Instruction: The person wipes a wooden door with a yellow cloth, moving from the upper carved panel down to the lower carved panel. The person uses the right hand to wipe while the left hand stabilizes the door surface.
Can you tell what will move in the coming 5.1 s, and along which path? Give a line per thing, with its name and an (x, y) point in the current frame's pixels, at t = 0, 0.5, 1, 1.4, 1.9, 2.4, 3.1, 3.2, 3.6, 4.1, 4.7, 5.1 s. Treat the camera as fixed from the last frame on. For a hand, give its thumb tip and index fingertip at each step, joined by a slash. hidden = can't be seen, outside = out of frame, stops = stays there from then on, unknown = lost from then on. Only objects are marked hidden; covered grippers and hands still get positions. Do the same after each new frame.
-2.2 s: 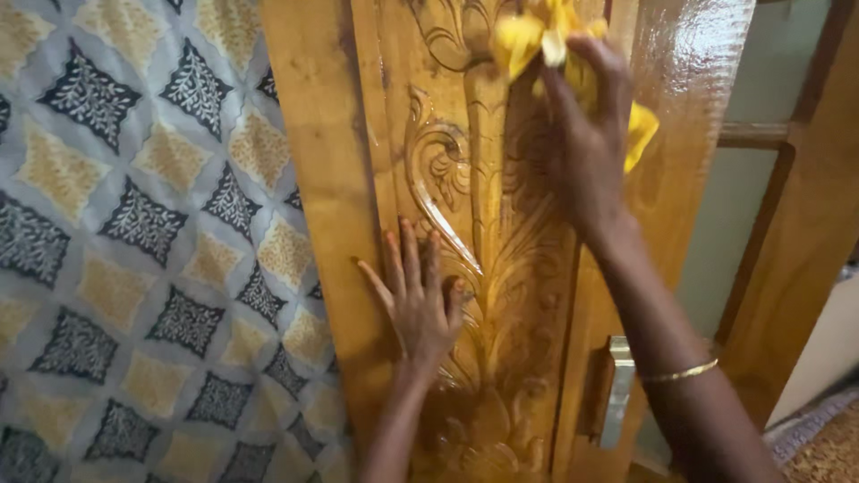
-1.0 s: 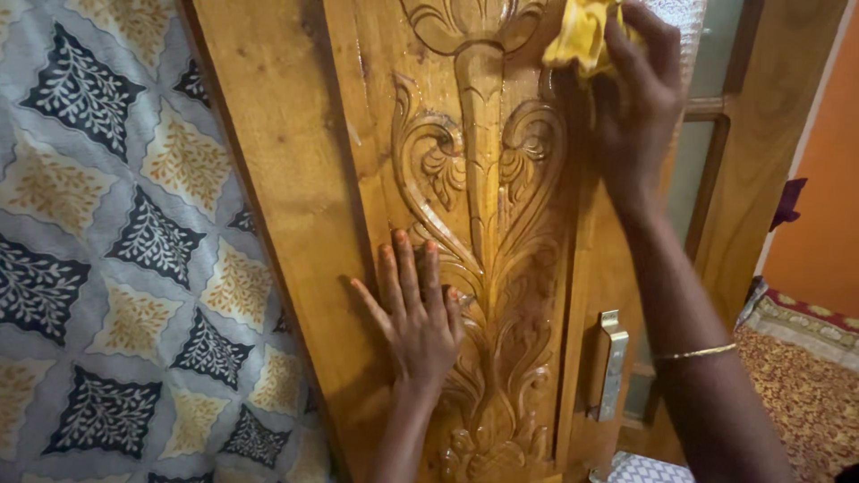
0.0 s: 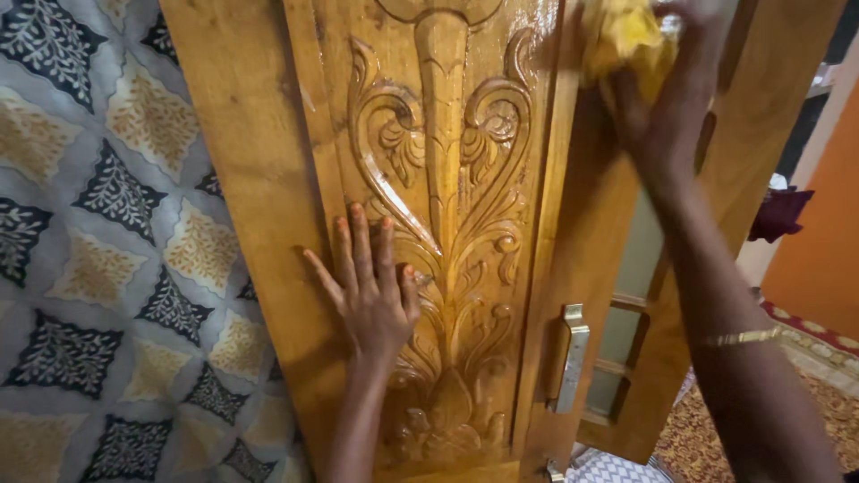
yellow cloth: (628, 40) (594, 233) (597, 188) (488, 87) (451, 320) (395, 241) (406, 322) (396, 302) (300, 97) (386, 342) (400, 360) (399, 318)
left hand: (406, 262)/(382, 219) (413, 265)/(391, 223) (414, 271)/(391, 228) (418, 269)/(397, 224) (366, 280)/(376, 246) (319, 283)/(311, 248) (301, 318)/(290, 254) (286, 320)/(270, 255) (284, 307)/(256, 256) (237, 321)/(227, 250) (273, 315)/(267, 252) (295, 322)/(284, 262)
right hand: (621, 63)/(676, 15) (575, 271)/(570, 214) (599, 216)/(610, 182) (457, 117)/(465, 69) (420, 351)/(423, 324) (375, 288)/(361, 246) (387, 357)/(378, 347) (386, 333)/(367, 321) (271, 115)/(258, 101) (368, 372)/(361, 356) (381, 383)/(370, 372) (383, 346)/(386, 328)

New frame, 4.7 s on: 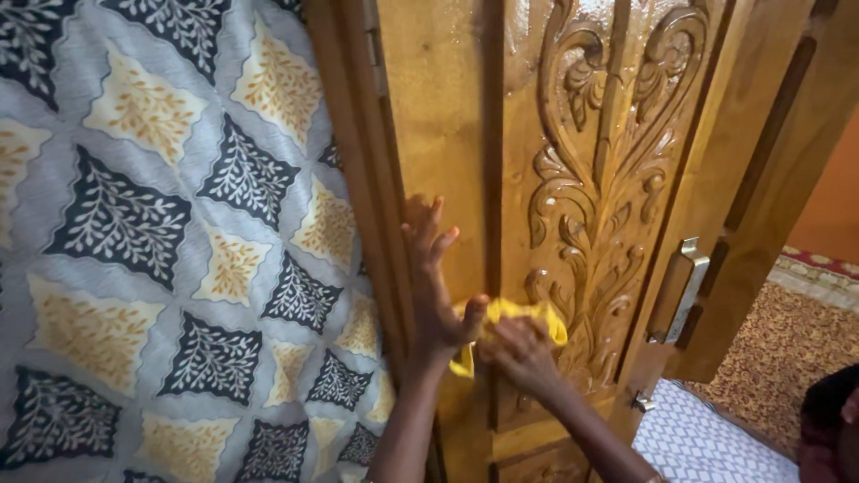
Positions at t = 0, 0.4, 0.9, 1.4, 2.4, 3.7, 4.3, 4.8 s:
yellow cloth: (510, 329) (522, 286) (545, 394) (624, 258) (626, 317) (509, 406) (651, 353) (590, 412)
left hand: (482, 294)/(451, 228) (498, 299)/(472, 237) (500, 269)/(473, 233) (519, 288)/(495, 251) (514, 286)/(492, 253) (512, 305)/(495, 274) stops
right hand: (490, 355)/(483, 344) (504, 316)/(513, 298) (539, 416)/(533, 404) (593, 292)/(613, 266) (599, 340)/(628, 324) (541, 430)/(561, 410) (632, 375)/(643, 353) (566, 409)/(591, 404)

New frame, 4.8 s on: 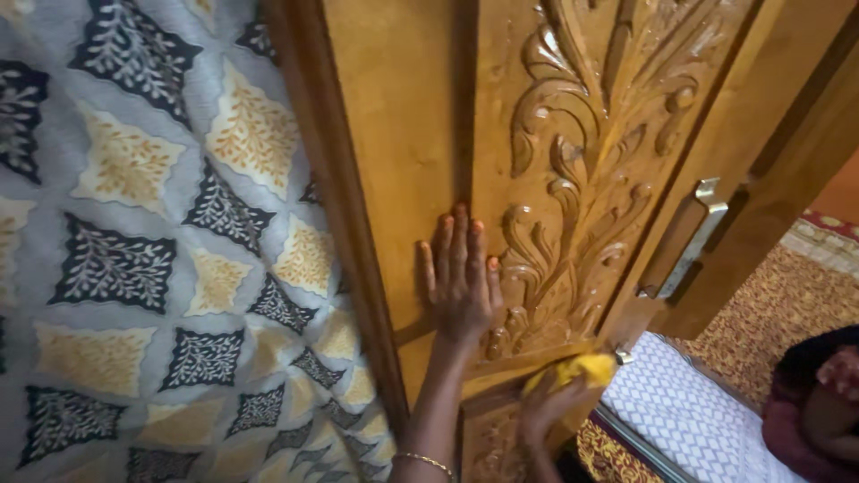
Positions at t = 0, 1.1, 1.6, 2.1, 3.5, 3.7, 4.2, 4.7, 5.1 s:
yellow cloth: (573, 373) (580, 342) (458, 154) (432, 244) (413, 94) (451, 241) (446, 265) outside outside
left hand: (491, 259)/(472, 222) (452, 291)/(469, 259) (329, 286)/(318, 233) (274, 270)/(262, 190) (253, 210)/(229, 95) (297, 222)/(280, 125) (301, 239)/(299, 137) (345, 166)/(267, 51) (433, 151)/(400, 67)
right hand: (548, 369)/(575, 365) (549, 378)/(574, 352) (407, 214)/(432, 175) (388, 278)/(407, 241) (361, 164)/(370, 95) (390, 293)/(403, 242) (396, 305)/(410, 259) outside outside

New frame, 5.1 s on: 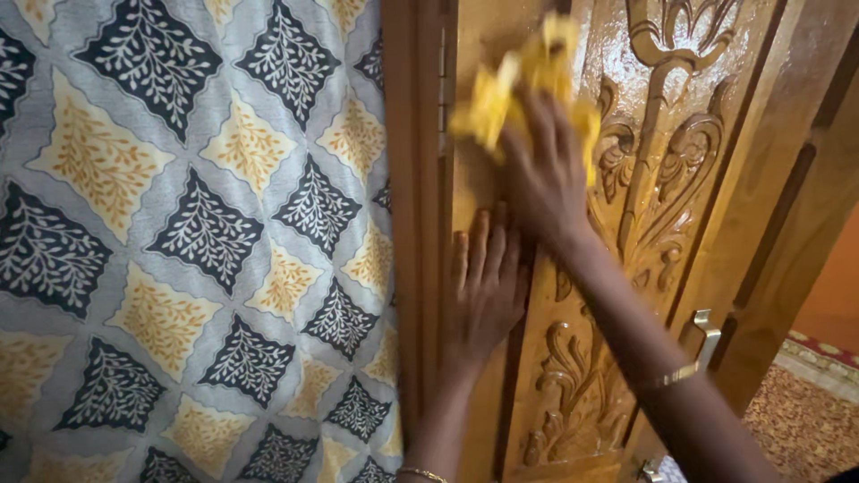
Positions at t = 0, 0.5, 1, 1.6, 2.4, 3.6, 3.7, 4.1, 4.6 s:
yellow cloth: (530, 94) (574, 123) (566, 105) (623, 205) (618, 326) (695, 265) (700, 292) (773, 124) (790, 113)
left hand: (522, 271)/(507, 224) (532, 272)/(515, 220) (524, 268)/(503, 217) (528, 271)/(507, 220) (541, 273)/(514, 218) (548, 273)/(516, 219) stops
right hand: (498, 151)/(498, 107) (551, 166)/(556, 122) (558, 163)/(545, 108) (624, 238)/(625, 215) (609, 348)/(606, 334) (703, 295)/(700, 275) (705, 317)/(708, 294) (763, 144)/(785, 125) (776, 154)/(785, 111)

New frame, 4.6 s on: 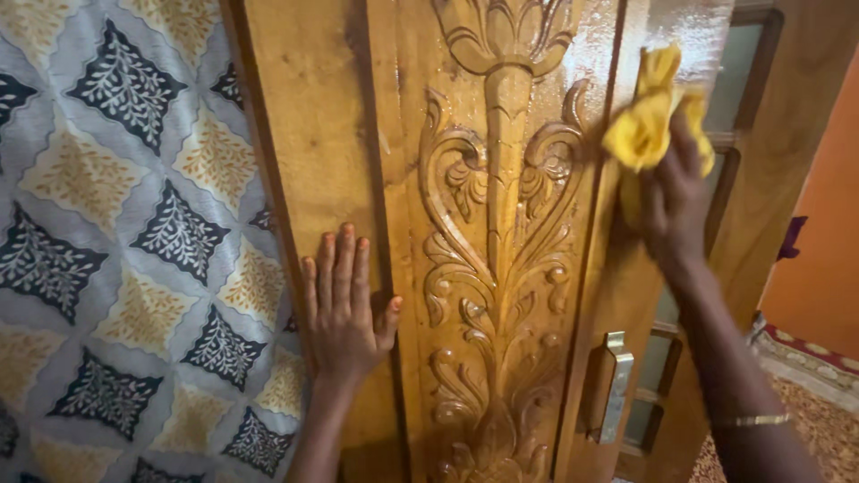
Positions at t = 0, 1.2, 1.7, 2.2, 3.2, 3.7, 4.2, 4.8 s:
yellow cloth: (655, 121) outside outside outside (500, 43) (506, 245) outside (513, 331)
left hand: (396, 293)/(358, 239) (408, 195)/(349, 134) (412, 203)/(359, 145) (400, 203)/(353, 149) (395, 198)/(351, 139) (399, 189)/(343, 128) (402, 201)/(352, 143) (413, 226)/(372, 170)
right hand: (648, 164)/(650, 119) outside outside outside (475, 87)/(487, 61) (495, 277)/(489, 247) (523, 35)/(528, 8) (513, 348)/(504, 332)

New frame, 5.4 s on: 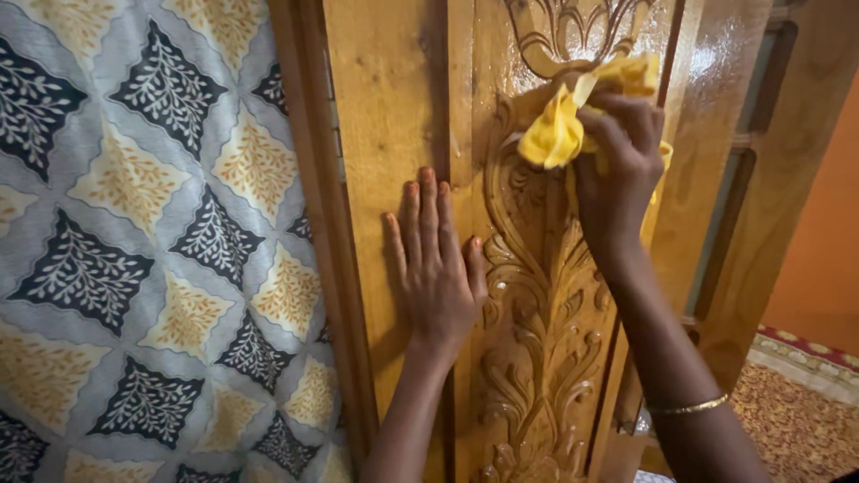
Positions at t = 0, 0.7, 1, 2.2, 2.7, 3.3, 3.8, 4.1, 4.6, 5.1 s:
yellow cloth: (591, 114) (556, 383) (561, 464) outside (572, 404) (562, 366) (561, 365) (556, 464) (559, 288) (535, 388)
left hand: (473, 235)/(436, 182) (473, 340)/(441, 300) (472, 380)/(444, 345) (467, 374)/(441, 338) (469, 372)/(440, 338) (467, 374)/(440, 339) (469, 375)/(440, 340) (470, 375)/(443, 339) (471, 376)/(442, 341) (461, 379)/(436, 342)
right hand: (576, 132)/(579, 114) (554, 397)/(549, 390) outside/(554, 471) outside/(553, 481) (547, 410)/(552, 396) (539, 387)/(548, 375) (544, 379)/(540, 366) outside/(536, 470) (532, 313)/(536, 295) (513, 412)/(518, 393)

